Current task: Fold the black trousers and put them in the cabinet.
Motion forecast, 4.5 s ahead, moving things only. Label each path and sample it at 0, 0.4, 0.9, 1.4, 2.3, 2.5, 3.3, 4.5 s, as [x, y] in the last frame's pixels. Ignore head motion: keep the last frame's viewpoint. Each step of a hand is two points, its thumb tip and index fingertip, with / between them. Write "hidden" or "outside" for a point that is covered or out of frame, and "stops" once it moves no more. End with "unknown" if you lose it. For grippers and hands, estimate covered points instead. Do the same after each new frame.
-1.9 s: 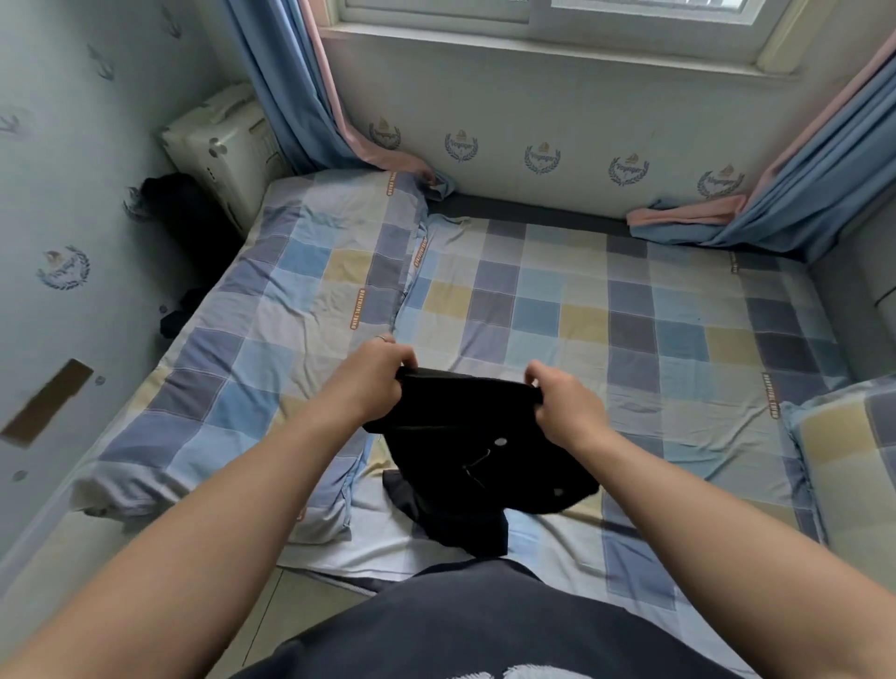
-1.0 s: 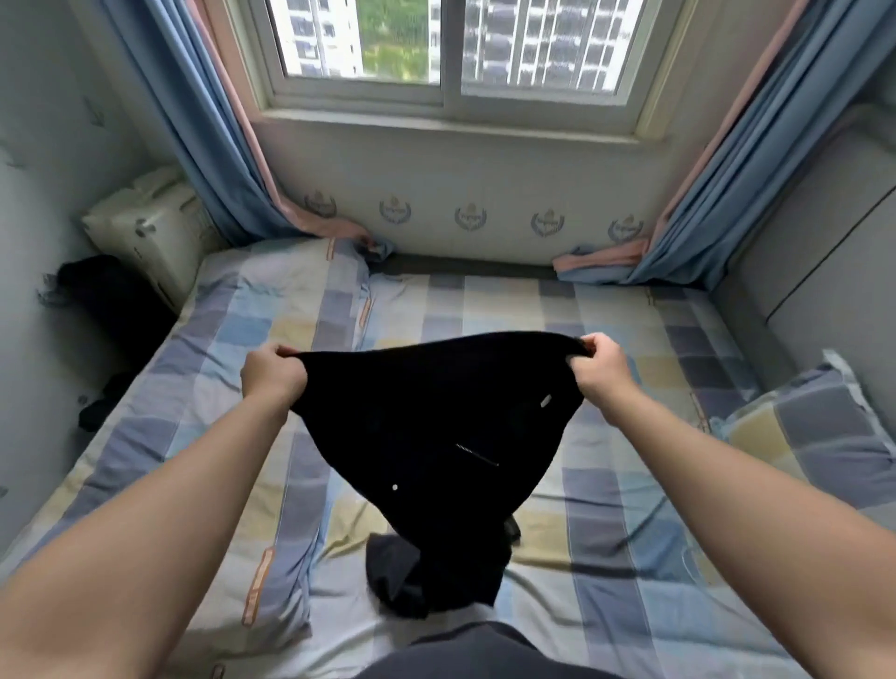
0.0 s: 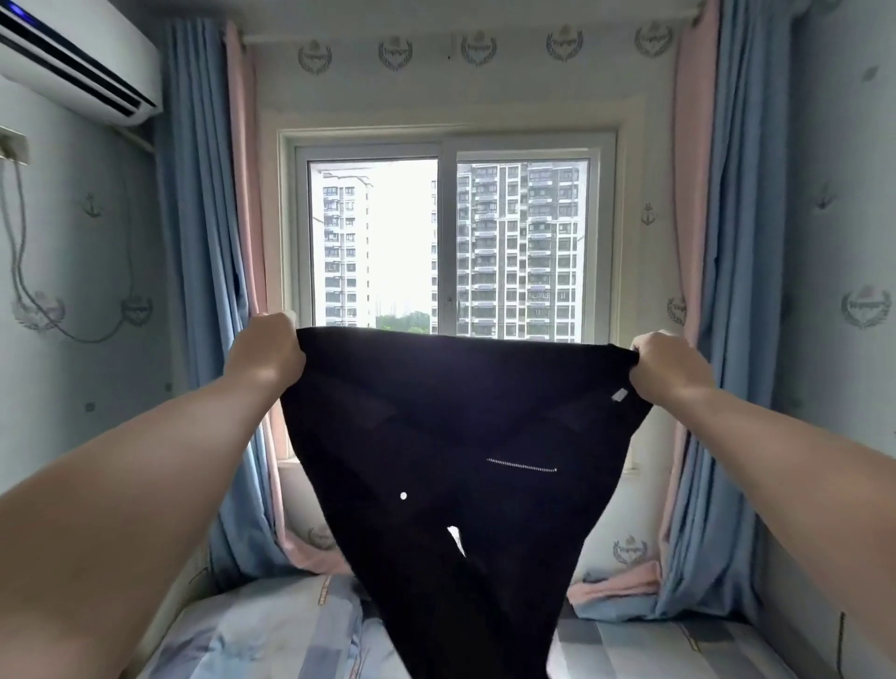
black trousers: [459, 476] [460, 499] [466, 492] [442, 463] [439, 533] [433, 516] [455, 463] hidden
left hand: [270, 351]/[284, 350] [278, 368]/[273, 352] [297, 344]/[313, 337] [302, 294]/[277, 313] [328, 396]/[345, 410] [378, 358]/[386, 361] [416, 329]/[424, 311] outside
right hand: [651, 374]/[644, 379] [664, 371]/[644, 377] [635, 360]/[619, 362] [613, 319]/[622, 314] [569, 404]/[559, 405] [514, 371]/[506, 375] [522, 294]/[563, 274] unknown

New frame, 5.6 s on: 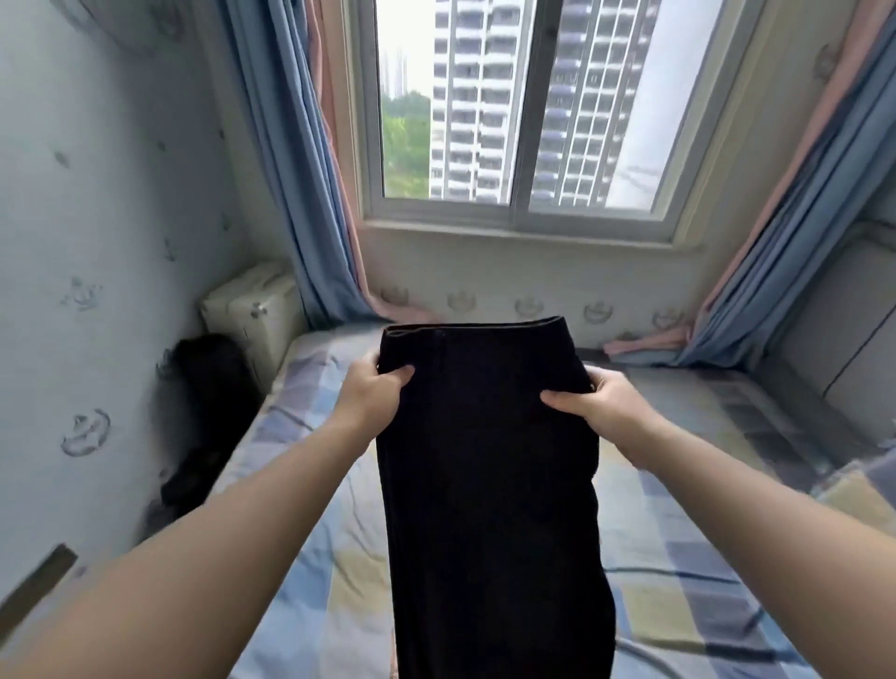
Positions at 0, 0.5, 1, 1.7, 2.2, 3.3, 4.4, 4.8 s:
black trousers: [493, 511] [431, 480] [434, 524] [450, 575] [457, 641] [458, 665] outside outside
left hand: [409, 369]/[414, 361] [391, 410]/[383, 406] [420, 503]/[413, 485] outside outside outside outside outside
right hand: [541, 403]/[541, 383] [452, 419]/[457, 418] [448, 495]/[458, 481] [503, 670]/[508, 648] outside outside outside outside

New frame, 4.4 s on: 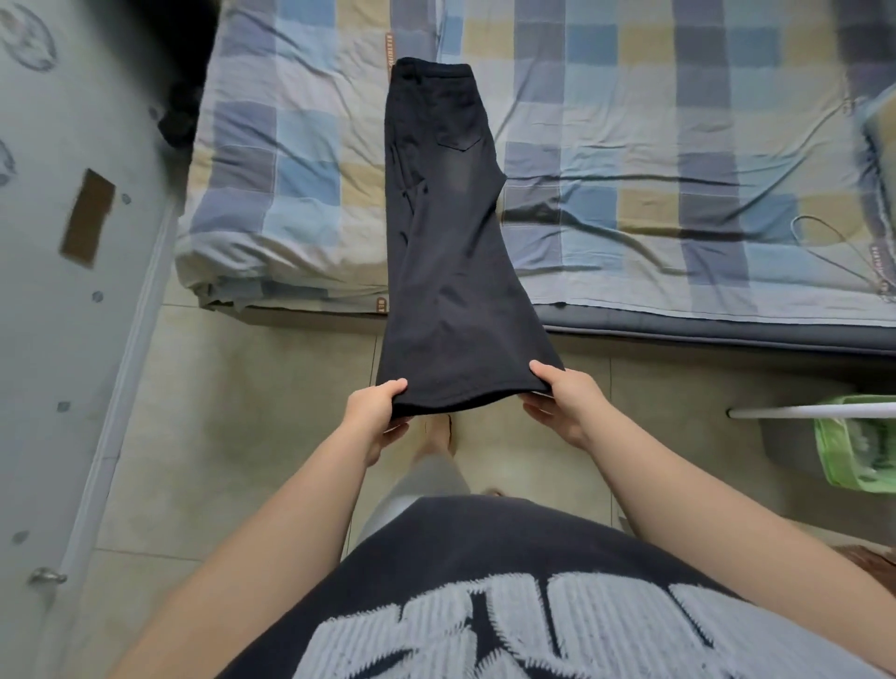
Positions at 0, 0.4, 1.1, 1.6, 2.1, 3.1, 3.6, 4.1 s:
black trousers: [451, 252] [463, 333] [447, 211] [434, 171] [448, 215] [446, 184] [456, 214] [456, 207]
left hand: [407, 384]/[403, 391] [395, 497]/[388, 505] [383, 263]/[388, 265] [382, 100]/[386, 93] [409, 94]/[414, 114] [426, 238]/[398, 228] [437, 287]/[422, 295] [415, 238]/[405, 249]
right hand: [527, 366]/[527, 369] [545, 480]/[539, 482] [533, 250]/[524, 260] [498, 91]/[494, 105] [488, 95]/[488, 118] [476, 257]/[490, 264] [492, 297]/[495, 299] [518, 236]/[517, 246]

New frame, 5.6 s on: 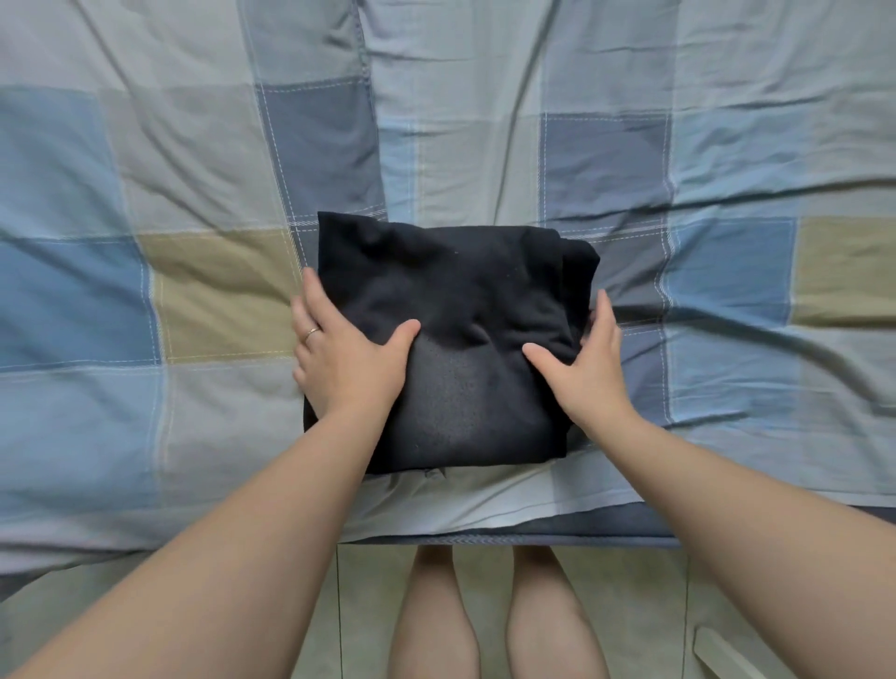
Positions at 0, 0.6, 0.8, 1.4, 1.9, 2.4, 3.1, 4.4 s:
black trousers: [455, 347] [462, 384] [474, 462] outside hidden hidden hidden outside
left hand: [419, 321]/[313, 270] [407, 367]/[382, 339] [403, 429]/[387, 414] unknown
right hand: [526, 348]/[597, 297] [542, 394]/[551, 380] [566, 458]/[561, 461] outside unknown

